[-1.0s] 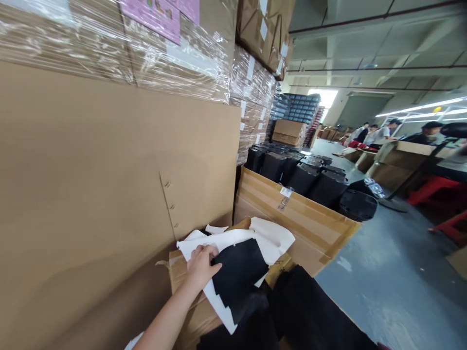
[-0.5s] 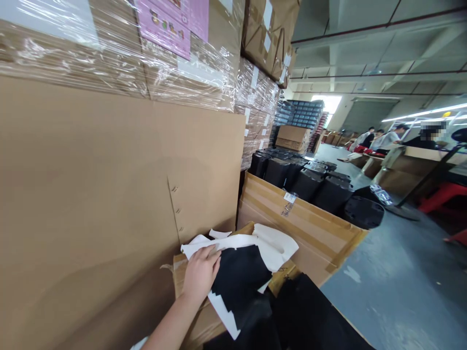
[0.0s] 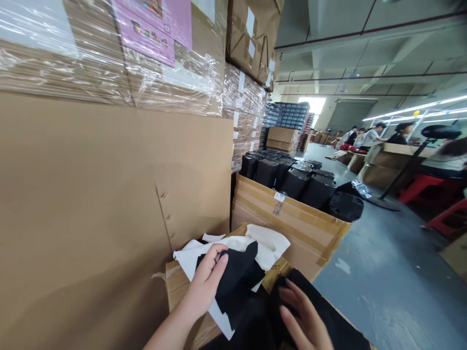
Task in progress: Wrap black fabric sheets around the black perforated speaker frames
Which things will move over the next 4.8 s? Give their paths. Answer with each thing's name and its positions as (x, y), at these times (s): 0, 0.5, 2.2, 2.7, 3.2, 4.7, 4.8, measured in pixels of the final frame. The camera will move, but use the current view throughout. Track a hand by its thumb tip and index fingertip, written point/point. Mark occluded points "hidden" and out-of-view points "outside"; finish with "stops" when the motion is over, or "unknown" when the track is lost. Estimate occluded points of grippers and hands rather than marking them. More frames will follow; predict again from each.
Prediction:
black fabric sheet: (235, 277) (240, 292) hidden (317, 321) (322, 318) stops
black fabric sheet: hidden (251, 269) (251, 269) (251, 269) (235, 287) (238, 292) (238, 298)

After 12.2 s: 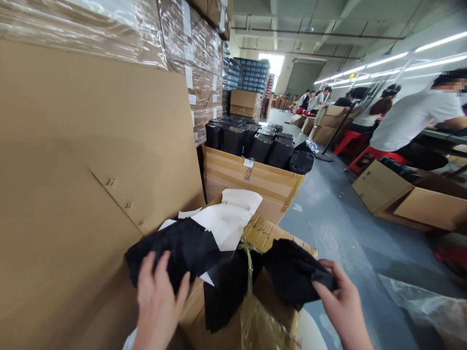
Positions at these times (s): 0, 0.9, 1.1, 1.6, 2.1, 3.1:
stack of blue-black fabric sheets: (175, 253) (173, 266) stops
stack of black fabric sheets: (296, 272) (232, 317) (233, 314) (230, 316) (238, 309) (280, 296)
left hand: (183, 276)/(168, 256) outside (195, 345)/(189, 322) outside/(186, 318) (218, 323)/(222, 290) (254, 294)/(260, 294)
right hand: (313, 281)/(315, 269) (255, 300)/(259, 286) (261, 299)/(264, 281) (251, 300)/(253, 273) (271, 323)/(250, 299) (299, 288)/(284, 275)

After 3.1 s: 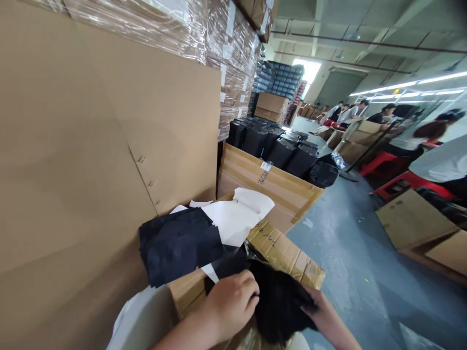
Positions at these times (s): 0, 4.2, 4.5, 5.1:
stack of black fabric sheets: (277, 301) (307, 325) (247, 335) (241, 329)
right hand: (299, 301)/(285, 283) (305, 306)/(279, 272) (258, 322)/(246, 299) (260, 321)/(255, 300)

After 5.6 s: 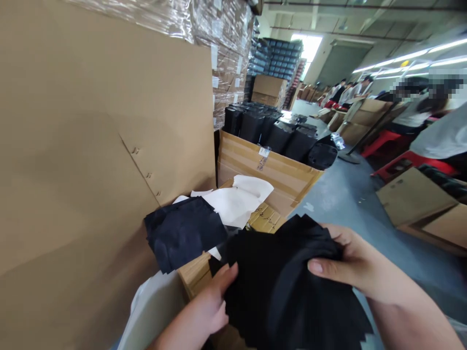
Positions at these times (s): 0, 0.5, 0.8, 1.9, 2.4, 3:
stack of black fabric sheets: (292, 287) (303, 252) (309, 252) (329, 245) stops
black fabric sheet: hidden hidden hidden (301, 267) (328, 274) (303, 257)
left hand: (239, 261)/(253, 262) (278, 234)/(277, 230) (278, 233)/(275, 233) (287, 251)/(284, 248) (298, 251)/(294, 244) (301, 250)/(306, 232)
right hand: (308, 264)/(294, 250) (315, 249)/(321, 239) (321, 256)/(328, 247) (325, 277)/(324, 275) (364, 286)/(360, 290) (322, 265)/(323, 263)

